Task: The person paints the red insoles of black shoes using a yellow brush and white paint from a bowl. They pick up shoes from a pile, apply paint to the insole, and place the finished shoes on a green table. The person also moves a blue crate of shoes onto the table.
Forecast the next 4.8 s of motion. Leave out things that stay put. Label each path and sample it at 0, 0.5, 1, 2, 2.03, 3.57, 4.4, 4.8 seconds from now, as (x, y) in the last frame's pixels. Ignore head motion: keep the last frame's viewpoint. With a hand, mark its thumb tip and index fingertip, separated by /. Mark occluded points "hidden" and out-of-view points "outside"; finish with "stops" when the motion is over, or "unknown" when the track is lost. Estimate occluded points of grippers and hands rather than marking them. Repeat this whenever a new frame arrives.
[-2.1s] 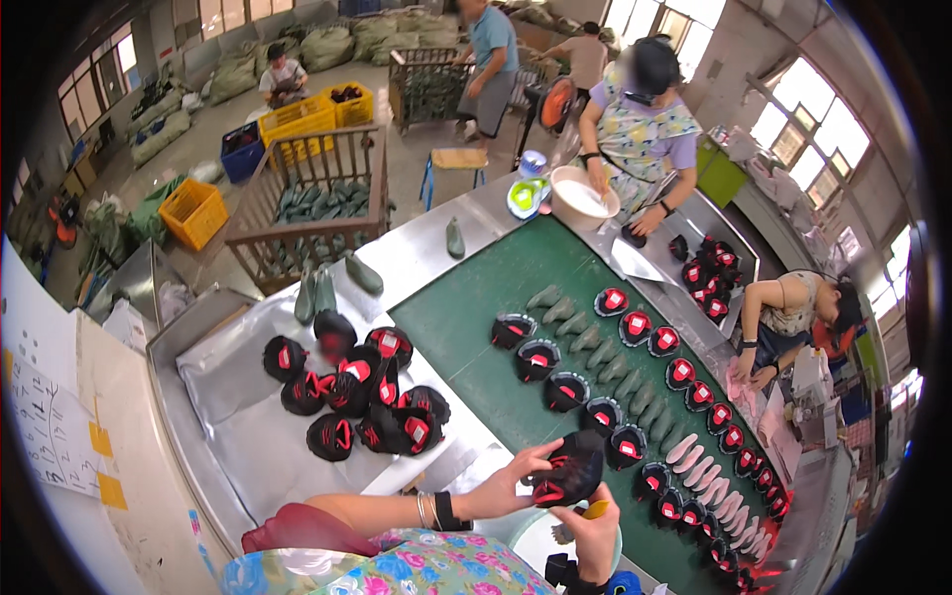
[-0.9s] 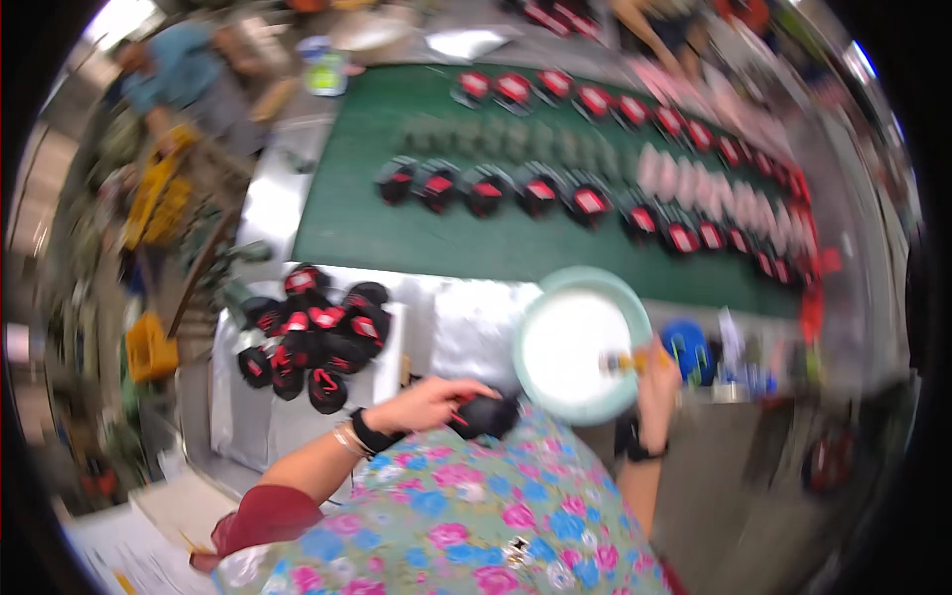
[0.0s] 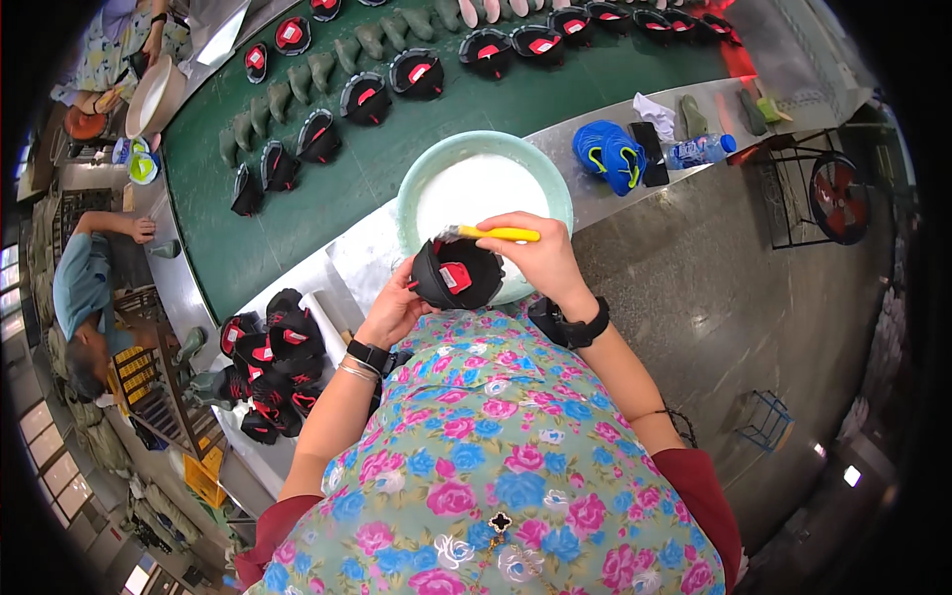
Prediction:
yellow-handled brush: (491, 234) (515, 255) (440, 253) (404, 209) (400, 208) (316, 297) (490, 239) (486, 229)
black and red shoe upper: (455, 274) (444, 237) (434, 282) (238, 231) stops
black and red shoe upper: (295, 336) (295, 336) (295, 336) hidden hidden (294, 270) (388, 294) (432, 274)
left hand: (428, 290)/(429, 250) (424, 265)/(412, 222) (402, 259)/(427, 263) (264, 244)/(260, 247) (262, 255)/(259, 255) (298, 312)/(261, 250) (369, 311)/(366, 276) (405, 281)/(412, 249)
right hand: (486, 242)/(486, 228) (501, 247)/(512, 254) (440, 259)/(437, 246) (399, 203)/(410, 202) (393, 201)/(406, 202) (313, 346)/(302, 294) (480, 244)/(485, 235) (478, 236)/(482, 226)

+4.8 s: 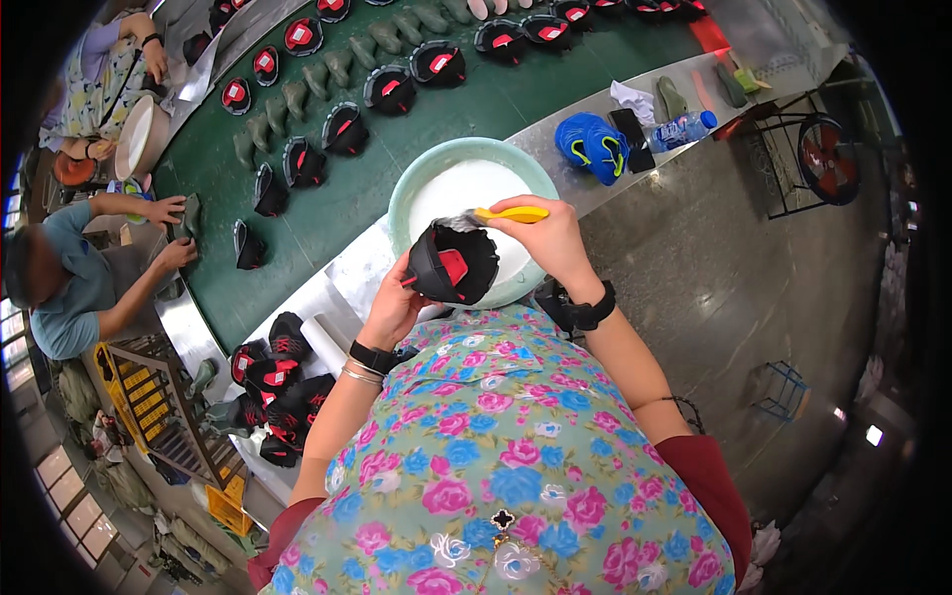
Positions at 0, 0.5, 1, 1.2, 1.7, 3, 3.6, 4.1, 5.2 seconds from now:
yellow-handled brush: (503, 216) (508, 240) (494, 223) (479, 247) (445, 242) (343, 234) (346, 307) (456, 237) (464, 272)
black and red shoe upper: (452, 263) (439, 235) (423, 256) (405, 271) (394, 300) (234, 261) stops
black and red shoe upper: (287, 335) (287, 335) (287, 335) (287, 335) (287, 335) (261, 321) (305, 306) (385, 364) (403, 285)
left hand: (426, 273)/(430, 242) (414, 251)/(408, 216) (391, 262)/(404, 255) (379, 264)/(398, 259) (371, 288)/(383, 293) (259, 324)/(263, 311) (330, 340)/(295, 296) (373, 365)/(382, 347) (386, 298)/(376, 267)
right hand: (496, 222)/(498, 213) (499, 233)/(513, 235) (479, 218)/(492, 220) (464, 237)/(477, 237) (435, 238)/(450, 238) (323, 242)/(335, 239) (341, 343)/(327, 307) (438, 232)/(455, 228) (447, 272)/(465, 269)

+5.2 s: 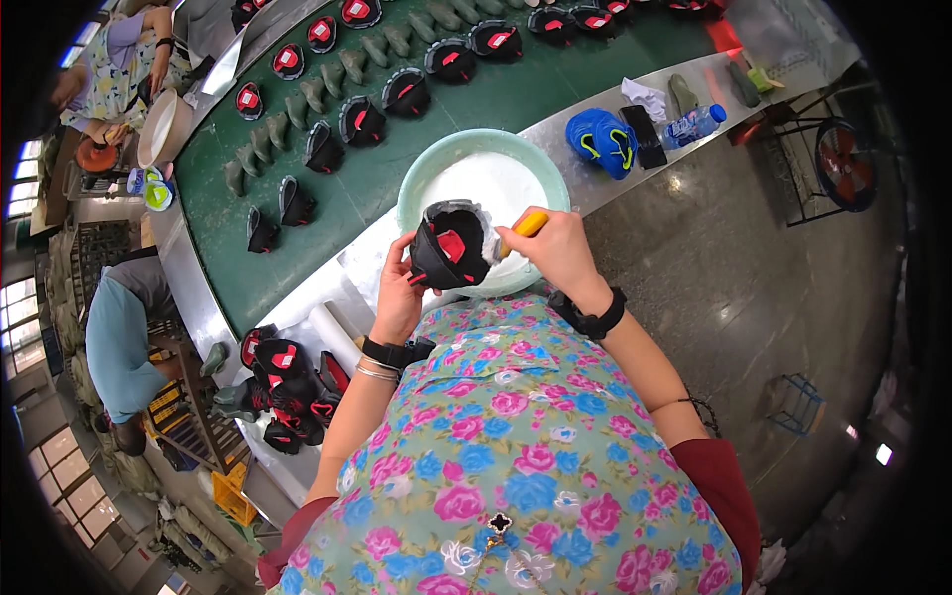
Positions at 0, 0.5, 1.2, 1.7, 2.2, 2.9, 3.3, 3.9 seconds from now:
yellow-handled brush: (518, 234) (528, 201) (458, 218) (431, 215) (369, 223) (315, 343) (336, 342) (489, 231)
black and red shoe upper: (451, 245) (434, 240) (358, 268) (240, 251) stops
black and red shoe upper: (281, 358) (281, 358) (281, 358) (281, 358) (282, 365) (273, 337) (290, 332) (374, 360)
left hand: (429, 262)/(420, 230) (400, 249)/(409, 233) (341, 282)/(345, 265) (268, 274)/(258, 281) (281, 366)/(281, 372) (275, 322)/(285, 309) (325, 350)/(282, 312) (371, 372)/(372, 331)
right hand: (501, 231)/(518, 231) (514, 200)/(523, 196) (447, 203)/(460, 214) (424, 201)/(435, 205) (346, 205)/(363, 220) (320, 351)/(289, 345) (337, 372)/(311, 346) (476, 226)/(492, 231)

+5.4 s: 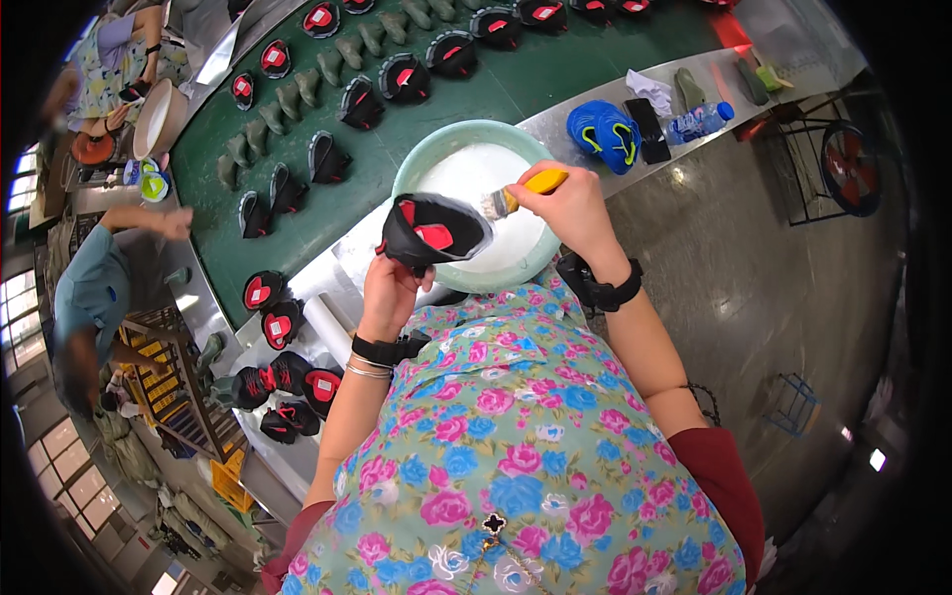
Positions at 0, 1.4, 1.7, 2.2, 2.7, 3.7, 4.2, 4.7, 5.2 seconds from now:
yellow-handled brush: (524, 190) (396, 193) (353, 204) (301, 251) (373, 283) (459, 214) (469, 219) (460, 238) (349, 270)
black and red shoe upper: (434, 232) (228, 247) stops
black and red shoe upper: (263, 290) (263, 290) (259, 274) (227, 262) (297, 350) (387, 278) (394, 258) (372, 252) (366, 312)
left hand: (400, 249)/(417, 231) (262, 279)/(254, 282) (274, 280)/(262, 284) (300, 298)/(260, 260) (344, 335)/(326, 300) (386, 295)/(373, 262) (395, 270)/(375, 229) (378, 258)/(357, 221) (358, 255)/(394, 251)
right hand: (510, 190)/(522, 188) (385, 177)/(403, 188) (333, 193)/(350, 208) (287, 276)/(281, 254) (350, 302)/(344, 289) (457, 223)/(457, 209) (455, 219)/(471, 221) (447, 226)/(467, 235) (348, 289)/(344, 271)

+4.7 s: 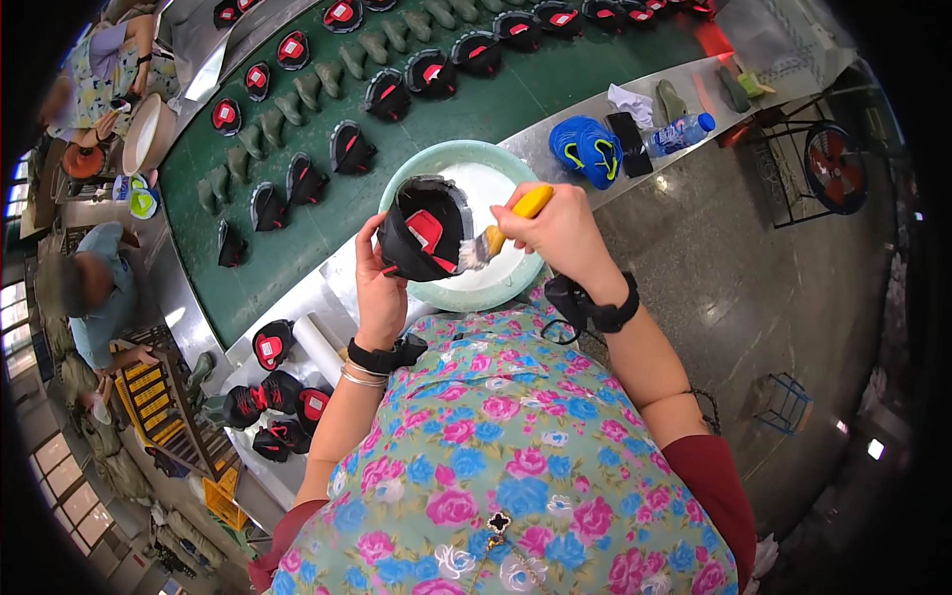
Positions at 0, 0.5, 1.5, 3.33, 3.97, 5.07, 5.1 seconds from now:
yellow-handled brush: (506, 226) (398, 248) (447, 193) (450, 240) (394, 262) (229, 419) (231, 416)
black and red shoe upper: (425, 229) (413, 292) (221, 276) (231, 255) stops
left hand: (407, 251)/(384, 211) (381, 249)/(419, 247) (231, 290)/(225, 294) (250, 415)/(248, 405) (146, 466)/(138, 451) (141, 425)/(135, 415) (140, 423)/(134, 412)
right hand: (494, 212)/(511, 223) (395, 270)/(391, 250) (448, 173)/(455, 181) (421, 249)/(428, 251) (359, 254)/(380, 259) (246, 436)/(223, 406) (245, 434)/(228, 404)

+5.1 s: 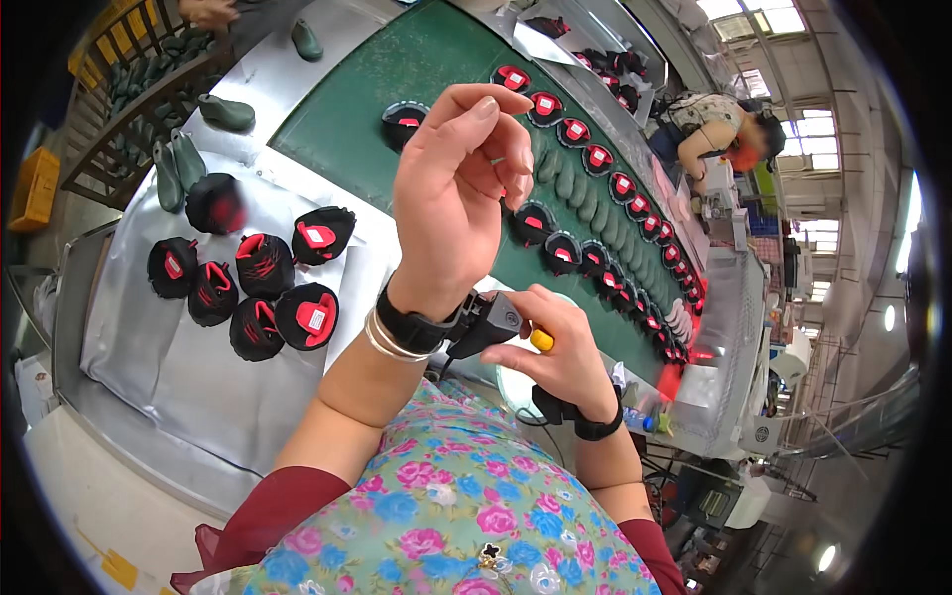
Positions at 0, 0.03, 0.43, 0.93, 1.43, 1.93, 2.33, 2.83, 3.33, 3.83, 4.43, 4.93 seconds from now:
yellow-handled brush: (541, 341) (542, 340) (548, 314) (530, 323) (620, 328) (539, 287) (474, 304) (526, 349) (581, 373) (543, 366) (572, 366) (560, 379)
black and red shoe upper: (323, 235) (323, 235) (323, 235) (323, 235) (333, 229) (331, 240) (452, 251) (499, 311) (438, 396) (476, 351) (493, 357) (509, 330)
left hand: (473, 98)/(520, 102) (478, 100)/(524, 104) (569, 141)/(578, 149) (532, 147)/(546, 153) (329, 214)/(329, 220) (316, 237)/(306, 231) (430, 254)/(427, 234) (476, 327)/(516, 277) (450, 400)/(467, 387) (491, 337)/(490, 323) (502, 352)/(507, 332) (513, 336)/(522, 307)
right hand: (481, 359)/(494, 297) (482, 355)/(494, 302) (509, 298)/(521, 321) (493, 309)/(501, 317) (602, 297)/(587, 295) (518, 270)/(518, 271) (438, 305)/(448, 276) (498, 359)/(508, 335) (592, 363)/(578, 367) (541, 366)/(543, 362) (568, 369)/(573, 360) (563, 373)/(557, 379)

